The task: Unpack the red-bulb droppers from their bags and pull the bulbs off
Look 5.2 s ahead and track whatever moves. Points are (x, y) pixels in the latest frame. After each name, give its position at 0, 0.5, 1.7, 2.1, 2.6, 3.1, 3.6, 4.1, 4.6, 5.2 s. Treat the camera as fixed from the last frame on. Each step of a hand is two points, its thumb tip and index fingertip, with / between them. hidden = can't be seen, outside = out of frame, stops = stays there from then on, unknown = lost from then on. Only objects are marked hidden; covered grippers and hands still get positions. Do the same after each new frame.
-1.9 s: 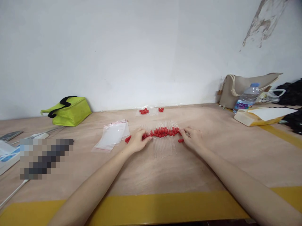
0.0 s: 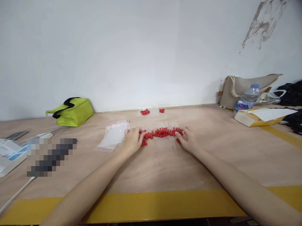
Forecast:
red rubber bulb: (141, 132) (152, 146) (153, 154) (135, 133) (131, 136) (132, 136) hidden hidden hidden hidden
clear glass dropper tube: (148, 129) (159, 146) (161, 154) (163, 139) (155, 140) (152, 147) hidden hidden hidden hidden
red rubber bulb: (142, 135) (142, 135) (142, 135) (142, 135) (142, 135) (142, 135) (141, 135) (151, 146) (153, 149) (152, 152)
clear glass dropper tube: hidden (143, 129) (143, 129) (143, 129) (143, 129) (143, 129) (143, 129) (160, 144) (159, 149) (159, 152)
left hand: (144, 132)/(143, 133) (153, 147)/(153, 144) (151, 154)/(152, 156) (135, 136)/(137, 133) (135, 136)/(134, 137) (139, 136)/(137, 137) (141, 132)/(138, 135) (150, 148)/(148, 151) (152, 150)/(153, 147) (151, 152)/(150, 155)
right hand: (177, 133)/(176, 129) (164, 145)/(161, 145) (167, 154)/(168, 155) (169, 141)/(165, 140) (155, 144)/(155, 146) (147, 159)/(150, 143) (166, 143)/(169, 138) (165, 148)/(164, 134) (162, 149)/(161, 149) (163, 153)/(165, 154)

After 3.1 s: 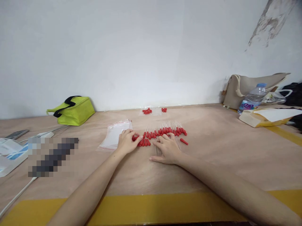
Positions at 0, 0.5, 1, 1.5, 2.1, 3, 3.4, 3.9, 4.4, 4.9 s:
red rubber bulb: (144, 135) (144, 134) (154, 147) (156, 149) (156, 153) (133, 134) (132, 137) (131, 137) hidden hidden
clear glass dropper tube: (146, 129) (146, 129) (163, 145) (162, 150) (163, 153) (160, 138) (156, 143) (155, 148) hidden hidden
clear glass dropper tube: hidden hidden hidden hidden hidden (149, 128) (149, 128) (149, 128) (150, 129) (159, 133)
left hand: (142, 136)/(139, 137) (143, 132)/(141, 135) (153, 149)/(152, 151) (156, 150)/(157, 147) (154, 153)/(153, 155) (133, 136)/(132, 135) (135, 137)/(133, 137) (136, 136)/(134, 136) (149, 134)/(144, 135) (145, 138)/(144, 139)
right hand: (151, 159)/(153, 143) (170, 144)/(173, 139) (169, 148)/(167, 135) (166, 149)/(165, 149) (167, 153)/(169, 155) (163, 142)/(160, 142) (155, 149)/(158, 147) (154, 151)/(157, 141) (173, 139)/(172, 139) (170, 143)/(172, 128)

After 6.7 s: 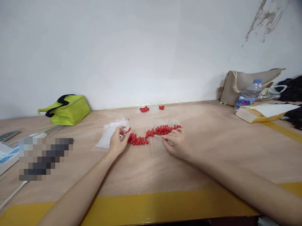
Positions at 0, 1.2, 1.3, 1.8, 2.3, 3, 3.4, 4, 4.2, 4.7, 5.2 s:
red rubber bulb: (147, 135) (147, 135) (146, 134) (142, 133) (151, 146) (152, 151) (134, 132) (127, 135) (129, 135) hidden hidden
clear glass dropper tube: hidden hidden (148, 127) (149, 124) (160, 145) (160, 150) (164, 144) (154, 142) (152, 145) (149, 149) hidden
left hand: (129, 133)/(126, 127) (144, 134)/(141, 134) (148, 135)/(143, 136) (141, 136)/(139, 137) (148, 148)/(148, 146) (153, 150)/(151, 152) (131, 135)/(135, 131) (132, 134)/(131, 133) (132, 135)/(132, 135) (129, 134)/(129, 132) (149, 133)/(144, 134)
right hand: (164, 139)/(161, 139) (173, 136)/(173, 136) (174, 137)/(173, 137) (172, 139)/(171, 129) (164, 149)/(160, 142) (165, 150)/(165, 151) (171, 145)/(169, 143) (155, 139)/(152, 140) (154, 143)/(153, 144) (147, 151)/(150, 145) (176, 132)/(176, 137)

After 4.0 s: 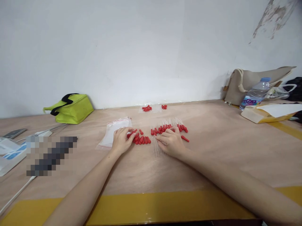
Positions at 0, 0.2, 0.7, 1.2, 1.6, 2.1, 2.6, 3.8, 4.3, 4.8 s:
clear glass dropper tube: (157, 141) (155, 144) (152, 148) hidden hidden hidden hidden hidden hidden hidden
red rubber bulb: (152, 132) (152, 132) (152, 132) (152, 131) (150, 127) (151, 143) (155, 147) (136, 130) (134, 133) (133, 134)
clear glass dropper tube: hidden hidden hidden (153, 125) (154, 120) (160, 140) (162, 147) (165, 140) (153, 144) (152, 148)
left hand: (135, 133)/(134, 132) (135, 134)/(135, 134) (132, 133)/(132, 131) (152, 132)/(146, 133) (149, 128)/(146, 132) (148, 146)/(148, 144) (155, 149)/(156, 142) (134, 132)/(138, 125) (137, 133)/(135, 131) (137, 134)/(137, 130)
right hand: (158, 139)/(156, 139) (157, 142)/(156, 143) (150, 150)/(153, 144) (179, 131)/(180, 136) (177, 134)/(177, 137) (168, 147)/(164, 135) (166, 147)/(164, 147) (171, 143)/(168, 143) (154, 143)/(155, 145) (147, 159)/(151, 146)

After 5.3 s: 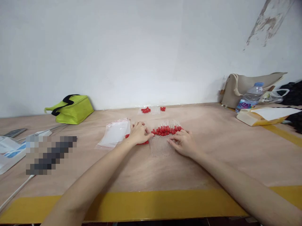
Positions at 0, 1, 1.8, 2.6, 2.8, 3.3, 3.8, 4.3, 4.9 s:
red rubber bulb: (153, 132) (150, 144) (152, 149) (153, 151) (142, 145) (127, 127) (126, 132) hidden hidden
clear glass dropper tube: (153, 126) (159, 144) (160, 150) (160, 151) (168, 141) (162, 136) (153, 144) (152, 148) hidden
left hand: (153, 134)/(148, 135) (148, 145)/(149, 143) (155, 151)/(151, 150) (153, 151)/(150, 152) (144, 146)/(145, 146) (126, 128)/(124, 126) (130, 130)/(130, 132) (134, 130)/(133, 129) (157, 129)/(151, 132)
right hand: (170, 140)/(171, 141) (165, 147)/(161, 139) (164, 149)/(165, 151) (167, 150)/(168, 152) (173, 142)/(172, 143) (165, 137)/(162, 137) (154, 146)/(155, 145) (152, 151)/(156, 146) (173, 136)/(173, 139)

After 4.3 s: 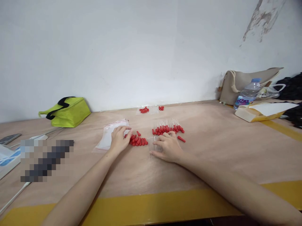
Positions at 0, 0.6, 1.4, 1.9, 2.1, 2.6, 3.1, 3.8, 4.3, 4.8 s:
red rubber bulb: (154, 132) (154, 132) (147, 147) (151, 152) (151, 154) (149, 155) (130, 132) (130, 135) hidden hidden
clear glass dropper tube: hidden (155, 125) (157, 148) (157, 151) (157, 153) (157, 155) (162, 140) (157, 147) hidden hidden
left hand: (132, 131)/(131, 131) (156, 129)/(150, 132) (146, 148)/(146, 148) (152, 154)/(154, 149) (152, 155)/(149, 154) (148, 155)/(146, 156) (131, 133)/(131, 127) (134, 134)/(133, 133) (152, 129)/(150, 130) (160, 132)/(154, 132)
right hand: (151, 152)/(155, 146) (172, 136)/(172, 139) (162, 150)/(160, 141) (160, 151)/(159, 151) (161, 152)/(161, 153) (163, 154)/(164, 155) (165, 140)/(162, 140) (157, 154)/(158, 145) (156, 157)/(157, 147) (158, 161)/(158, 145)

